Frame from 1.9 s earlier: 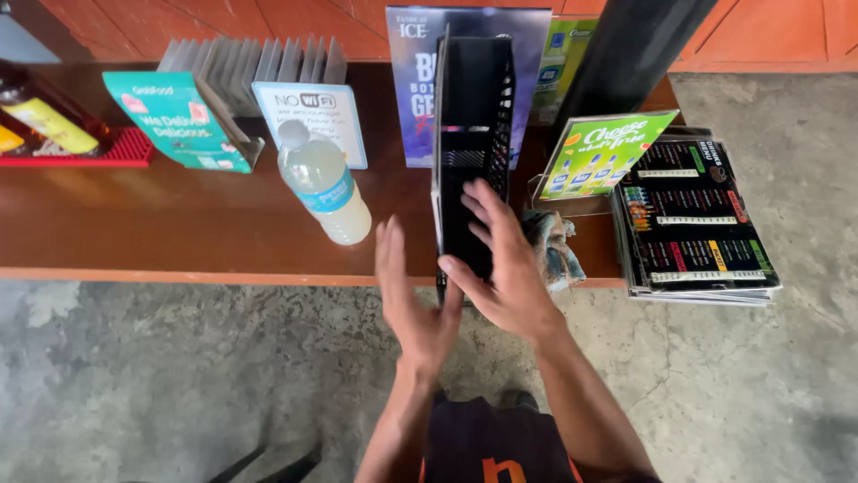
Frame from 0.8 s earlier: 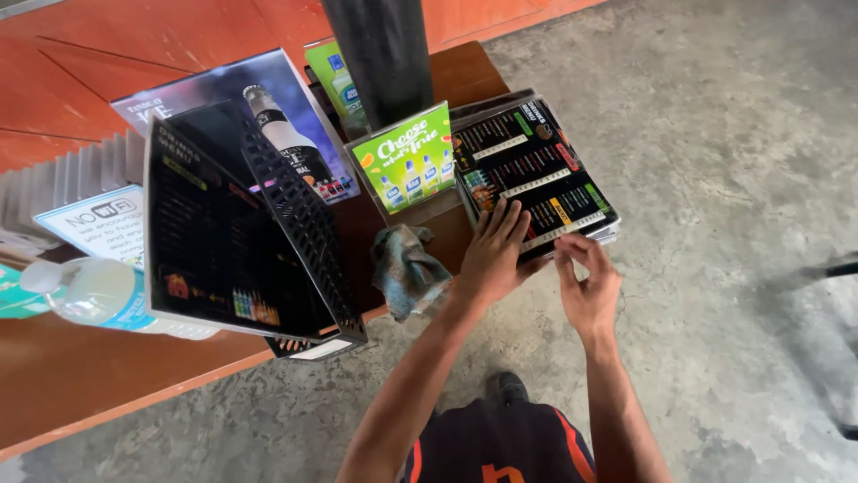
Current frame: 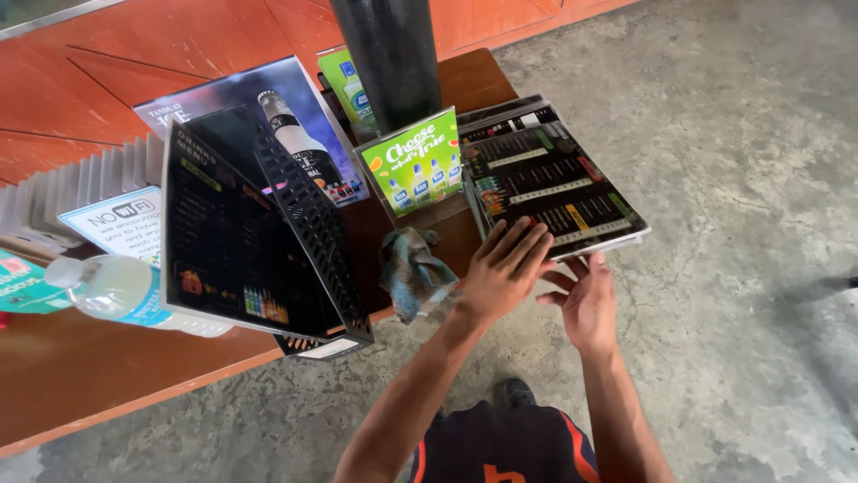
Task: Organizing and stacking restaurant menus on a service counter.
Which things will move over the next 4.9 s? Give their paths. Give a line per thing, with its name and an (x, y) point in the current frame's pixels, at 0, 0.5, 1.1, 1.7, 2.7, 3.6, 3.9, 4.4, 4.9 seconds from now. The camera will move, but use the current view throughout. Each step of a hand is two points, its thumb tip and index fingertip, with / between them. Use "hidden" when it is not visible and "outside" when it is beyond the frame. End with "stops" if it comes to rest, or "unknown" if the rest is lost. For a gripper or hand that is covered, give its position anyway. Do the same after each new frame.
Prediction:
black drinks menus with white price strips: (552, 192) (568, 205) (543, 207) (556, 199) (554, 173) (493, 227) (407, 259) (280, 211) (248, 203)
left hand: (554, 266)/(547, 239) (512, 279)/(517, 254) (526, 294)/(523, 270) (523, 265)/(538, 246) (529, 327)/(511, 228) (431, 429)/(393, 345) (370, 430)/(299, 360) (269, 377)/(210, 325) (275, 347)/(223, 303)
right hand: (602, 255)/(565, 240) (582, 252)/(587, 234) (634, 250)/(629, 246) (633, 253)/(614, 242) (489, 340)/(522, 280) (462, 384)/(455, 327) (412, 388)/(403, 335) (302, 384)/(286, 335) (264, 348)/(244, 300)

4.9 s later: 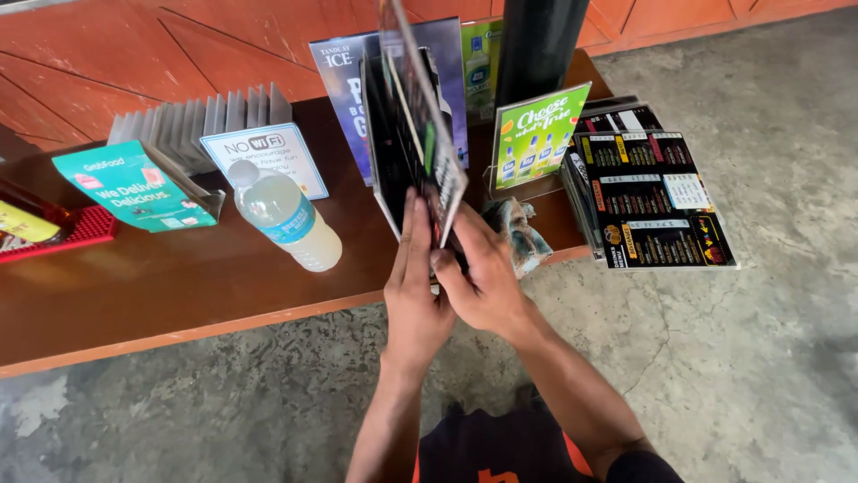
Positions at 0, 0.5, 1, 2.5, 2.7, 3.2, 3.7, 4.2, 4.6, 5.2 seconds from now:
black drinks menus with white price strips: (420, 127) (372, 154) (386, 154) (397, 158) stops
laminated beer and food menu: (653, 199) (653, 199) (653, 199) (653, 199) (653, 199) (653, 199) (662, 181) (663, 182) (678, 177) (693, 178)
left hand: (447, 253)/(417, 202) (420, 255)/(401, 238) (435, 264)/(392, 211) (468, 283)/(454, 260) (533, 267)/(542, 239) (657, 259)/(662, 215) (668, 250)/(686, 221) (678, 238)/(683, 222) (686, 242)/(687, 225) (713, 239)/(696, 179)
right hand: (441, 252)/(436, 203) (418, 255)/(408, 200) (423, 255)/(421, 212) (485, 256)/(512, 189) (550, 243)/(581, 189) (662, 244)/(695, 214) (693, 252)/(698, 241) (707, 239)/(706, 232) (694, 240)/(691, 230) (737, 280)/(709, 222)

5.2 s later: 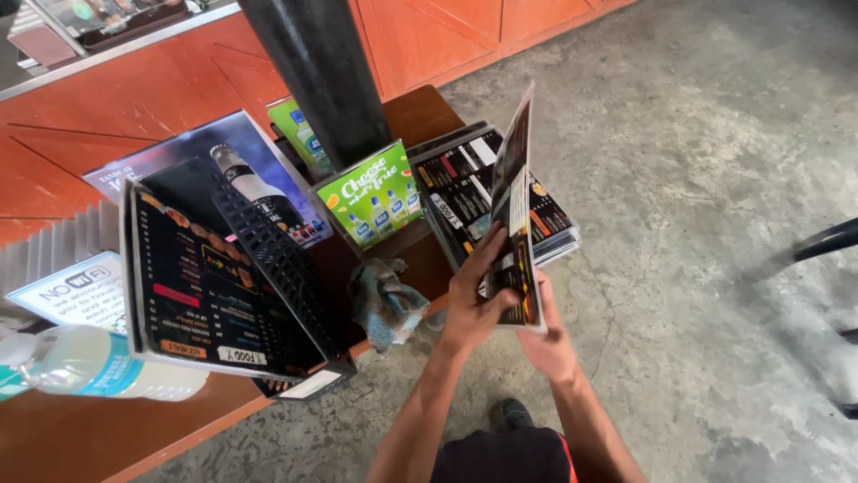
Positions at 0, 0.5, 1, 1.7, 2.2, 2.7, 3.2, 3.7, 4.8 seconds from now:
laminated beer and food menu: (516, 215) (509, 234) (499, 222) (419, 229) (313, 257) (202, 260) (169, 262) (189, 255) (194, 300)
left hand: (514, 299)/(498, 231) (513, 347)/(488, 248) (477, 370)/(457, 262) (310, 406)/(263, 357) (203, 440)/(136, 403) outside/(107, 398) (157, 430)/(136, 353) (191, 391)/(136, 354) (138, 450)/(82, 462)
right hand: (552, 330)/(524, 267) (527, 293)/(516, 250) (502, 286)/(491, 251) (391, 300)/(379, 266) (307, 316)/(288, 285) (184, 406)/(192, 313) (212, 341)/(176, 307) (227, 340)/(187, 304) (211, 349)/(171, 312)

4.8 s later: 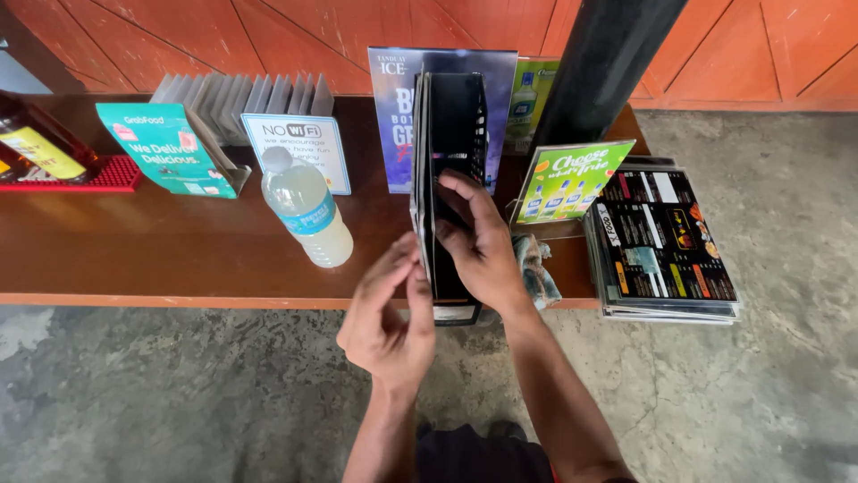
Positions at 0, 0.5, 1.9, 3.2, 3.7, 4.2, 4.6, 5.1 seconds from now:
laminated black food menu: (662, 237) (662, 237) (662, 237) (662, 237) (666, 227) (675, 231) (693, 254) (716, 246)
left hand: (419, 269)/(407, 253) (438, 262)/(411, 231) (654, 288)/(663, 249) (664, 298)/(678, 276) (649, 297)/(678, 273) (653, 282)/(691, 267) (666, 300)/(697, 298) (703, 293)/(710, 272)
right hand: (445, 226)/(445, 178) (435, 223)/(434, 176) (673, 282)/(691, 252) (687, 314)/(711, 302) (692, 314)/(694, 302) (723, 307)/(708, 288) (708, 298)/(695, 295) (706, 304)/(686, 293)

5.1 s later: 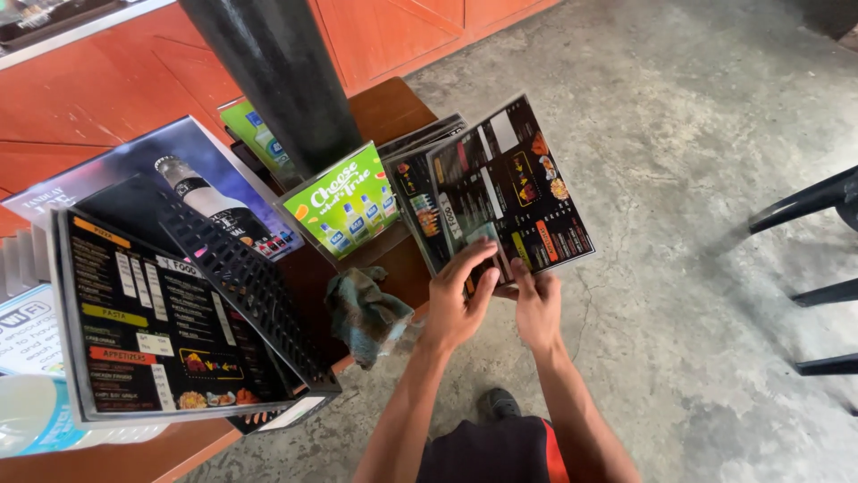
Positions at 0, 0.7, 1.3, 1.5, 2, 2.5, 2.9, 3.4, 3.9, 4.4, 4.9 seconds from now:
laminated black food menu: (509, 195) (523, 207) (543, 223) (525, 216) (422, 207) (234, 241) (75, 310) (26, 350) (134, 279) (151, 276) (132, 288)
left hand: (494, 270)/(491, 246) (489, 261)/(461, 199) (514, 284)/(502, 230) (507, 287)/(487, 219) (404, 323)/(373, 241) (170, 398)/(85, 312) outside outside (33, 448)/outside (77, 414)/(3, 370) (158, 433)/(31, 372)
right hand: (519, 262)/(501, 259) (517, 309)/(512, 272) (506, 272)/(520, 241) (498, 279)/(513, 237) (406, 298)/(418, 233) (179, 361)/(179, 262) outside outside (149, 336)/(126, 295) (169, 335)/(152, 287) (108, 349)/(88, 287)

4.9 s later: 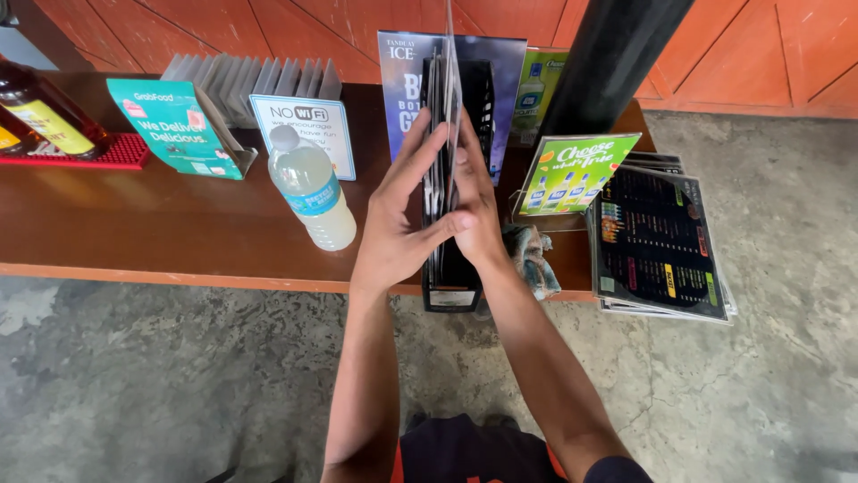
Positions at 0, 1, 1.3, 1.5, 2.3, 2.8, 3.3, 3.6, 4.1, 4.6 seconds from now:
laminated black food menu: (450, 127) (435, 153) (429, 167) stops
laminated dark drinks menu: (657, 241) (657, 241) (657, 241) (657, 241) (657, 241) (657, 241) (679, 225) (690, 235) (690, 241) (704, 274)
left hand: (475, 223)/(443, 132) (470, 246)/(407, 168) (491, 263)/(393, 183) (497, 316)/(477, 278) (663, 263)/(660, 239) (670, 302)/(671, 264) (664, 277)/(671, 271) (667, 284)/(672, 278) (662, 292)/(666, 287) (693, 315)/(677, 273)
right hand: (464, 151)/(455, 106) (471, 175)/(445, 151) (508, 192)/(487, 154) (548, 212)/(531, 160) (678, 265)/(682, 237) (709, 302)/(729, 282) (703, 317)/(714, 300) (723, 313)/(707, 285) (732, 312)/(694, 282) (694, 317)/(687, 295)

